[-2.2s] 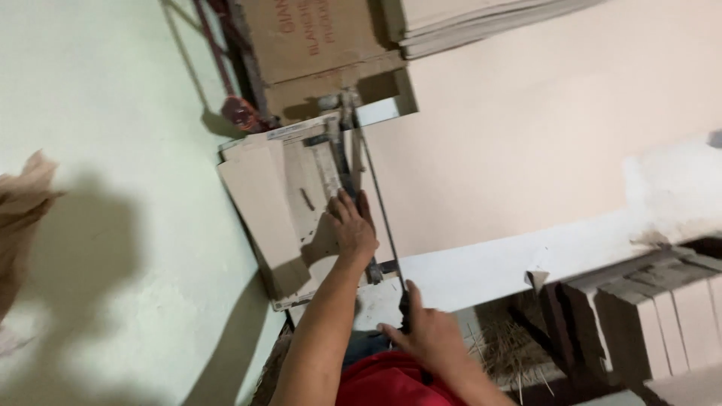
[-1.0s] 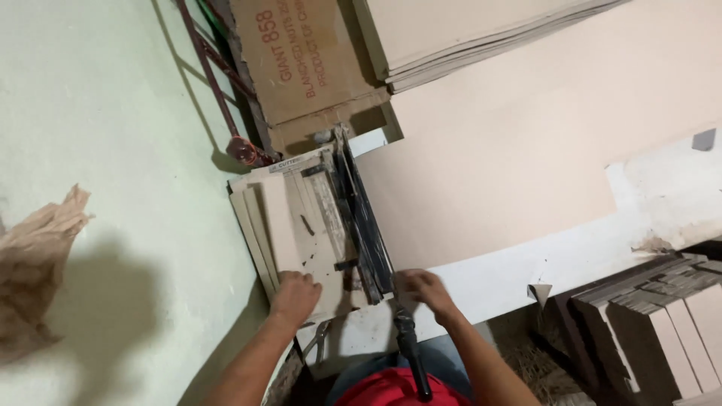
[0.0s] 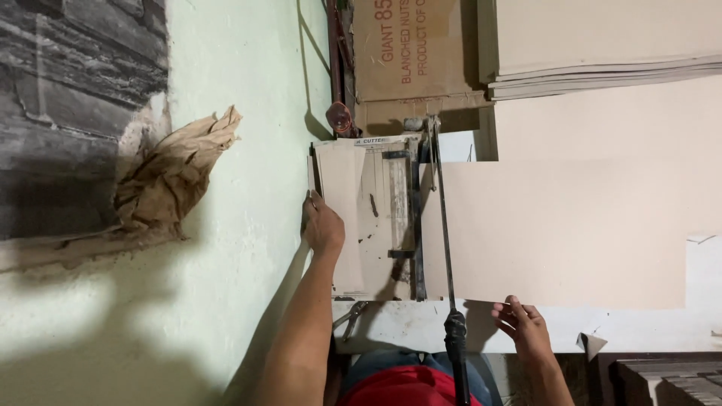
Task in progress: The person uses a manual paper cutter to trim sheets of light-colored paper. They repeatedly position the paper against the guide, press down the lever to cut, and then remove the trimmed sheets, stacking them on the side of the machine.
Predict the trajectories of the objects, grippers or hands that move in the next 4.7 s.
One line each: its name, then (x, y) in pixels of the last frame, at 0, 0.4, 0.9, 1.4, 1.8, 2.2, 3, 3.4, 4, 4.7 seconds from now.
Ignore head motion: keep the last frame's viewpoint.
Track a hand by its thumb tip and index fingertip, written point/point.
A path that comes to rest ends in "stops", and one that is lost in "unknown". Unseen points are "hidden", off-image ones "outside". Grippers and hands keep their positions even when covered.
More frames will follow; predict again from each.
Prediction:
thin paper offcut: (310, 175) (310, 175) (313, 175) (318, 235) (318, 226) (318, 231) (322, 231) (310, 245) (304, 250) (301, 216)
left hand: (325, 213)/(310, 193) (348, 209)/(323, 200) (331, 196)/(321, 179) (320, 173)/(317, 154) (316, 167)/(314, 151) (312, 196)/(317, 165) (312, 205)/(324, 191) (320, 215)/(322, 199) (294, 235)/(319, 212) (296, 225)/(308, 215)
right hand: (512, 298)/(506, 302) (511, 296)/(505, 300) (510, 296)/(504, 298) (511, 292)/(504, 296) (509, 293)/(504, 297) (509, 292)/(503, 296) (507, 292)/(503, 296) (505, 293)/(501, 298) (501, 300)/(496, 300) (499, 309)/(493, 307)

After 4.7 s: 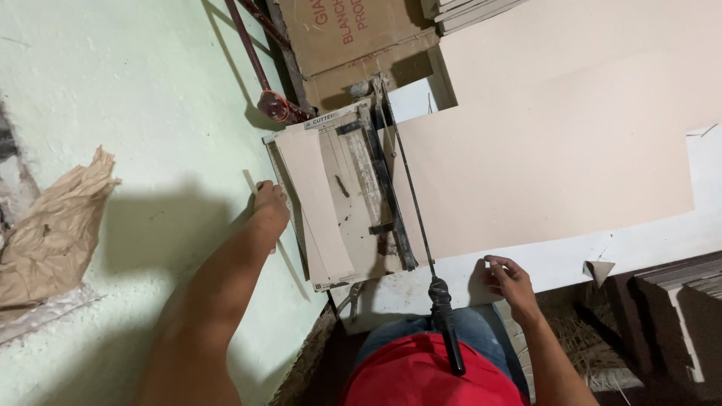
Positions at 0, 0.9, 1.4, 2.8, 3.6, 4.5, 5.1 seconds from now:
paper cutter lever with black handle: (428, 248) (428, 248) (428, 248) (427, 229) (429, 247) (429, 247) (429, 238)
large beige paper sheet: (541, 160) (541, 160) (529, 162) (528, 146) (528, 146) (510, 155) (518, 152)
beige paper strip: hidden hidden hidden (397, 173) (380, 193) (310, 203) (310, 203)
left hand: (262, 230)/(274, 215) (349, 220)/(299, 198) (377, 218)/(354, 183) (402, 223)/(392, 172) (401, 256)/(411, 252) (413, 227)/(395, 179) (410, 229)/(393, 178)
right hand: (491, 262)/(487, 259) (516, 236)/(513, 244) (517, 230)/(515, 230) (435, 295)/(442, 264) (484, 260)/(480, 257) (497, 224)/(490, 235) (433, 298)/(444, 262)

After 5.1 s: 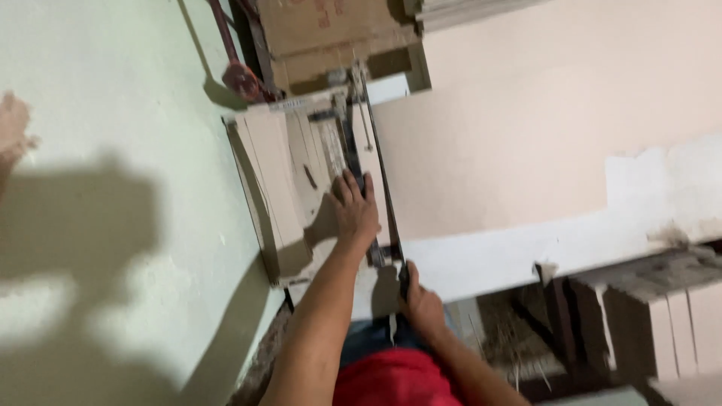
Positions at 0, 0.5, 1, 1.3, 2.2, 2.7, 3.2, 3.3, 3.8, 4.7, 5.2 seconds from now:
large beige paper sheet: (494, 156) (494, 156) (494, 156) (502, 151) (524, 154) (536, 155) (516, 163) (499, 170) (482, 166) (480, 149) (480, 149)
beige paper strip: (373, 171) (373, 171) (331, 193) (279, 180) (273, 190) stops
left hand: (377, 222)/(363, 168) (377, 224)/(365, 168) (363, 266)/(365, 269) (307, 254)/(315, 250) (345, 258)/(340, 238) (356, 297)/(349, 280) (357, 278)/(352, 260) (360, 271)/(355, 256) (371, 239)/(366, 212) (368, 221)/(363, 168) (370, 220)/(364, 168)
right hand: (396, 291)/(408, 256) (397, 299)/(409, 260) (395, 233)/(386, 211) (394, 238)/(384, 215) unknown

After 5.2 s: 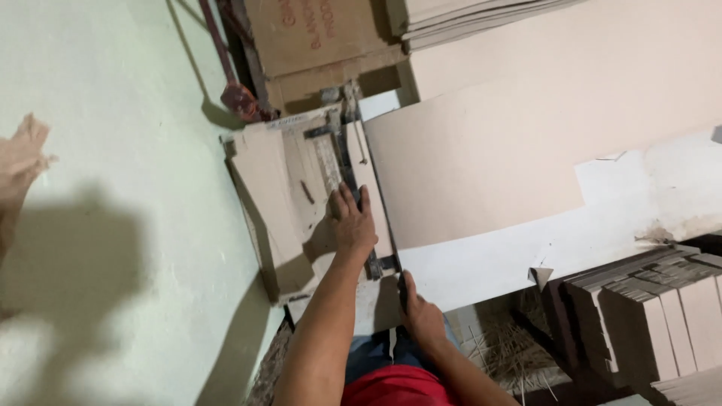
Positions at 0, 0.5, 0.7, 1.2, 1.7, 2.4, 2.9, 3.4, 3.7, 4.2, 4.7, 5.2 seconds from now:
paper cutter lever with black handle: (393, 242) (396, 258) (396, 258) (396, 258) (393, 247) (397, 255) (397, 255) (397, 255) (397, 255) (392, 238) (398, 256) (398, 256)
large beige paper sheet: (474, 161) (474, 161) (477, 171) (466, 171) (468, 169) (468, 169) (467, 192) (460, 169) (458, 169) (458, 169) (458, 169) (460, 193)
beige paper strip: (369, 186) (318, 199) (262, 202) (266, 218) (266, 218) (266, 218) hidden hidden hidden hidden hidden hidden
beige paper strip: hidden hidden hidden hidden (371, 190) (353, 203) (280, 200) (277, 200) (277, 200) (277, 200) (277, 200) hidden
beige paper strip: hidden hidden hidden hidden hidden hidden hidden hidden hidden (370, 185) (358, 199) (275, 197)
left hand: (370, 236)/(362, 186) (358, 268)/(358, 271) (304, 266)/(305, 267) (377, 237)/(365, 194) (373, 241)/(364, 187) (367, 268)/(368, 267) (311, 232)/(263, 206) (335, 214)/(309, 178) (376, 237)/(362, 190) (370, 237)/(361, 188) (374, 259)/(371, 268) (324, 252)/(332, 242)
right hand: (407, 310)/(406, 273) (459, 239)/(470, 240) (470, 230)/(468, 238) (438, 238)/(430, 251) (399, 316)/(408, 277) (458, 250)/(461, 255) (472, 253)/(470, 262) (449, 234)/(441, 243) (436, 245)/(435, 256) (402, 305)/(407, 272) (437, 275)/(428, 271) (469, 242)/(467, 256)

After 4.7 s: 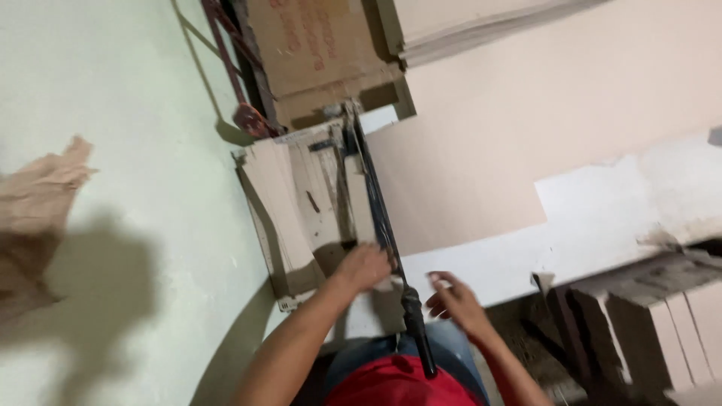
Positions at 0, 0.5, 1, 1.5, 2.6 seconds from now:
paper cutter lever with black handle: (398, 259) (398, 259) (398, 259) (394, 243) (398, 263)
large beige paper sheet: (453, 176) (455, 199) (438, 177) (438, 177) (443, 197)
beige paper strip: (361, 209) (283, 208) (284, 211) (284, 211) hidden
beige paper strip: hidden hidden hidden (370, 191) (285, 208)
left hand: (378, 266)/(375, 275) (329, 259)/(337, 249) (379, 244)/(365, 202) (380, 246)/(366, 199) (337, 257)/(344, 242)
right hand: (435, 277)/(428, 275) (468, 247)/(468, 260) (421, 264)/(424, 270) (402, 307)/(410, 279) (452, 245)/(449, 262)

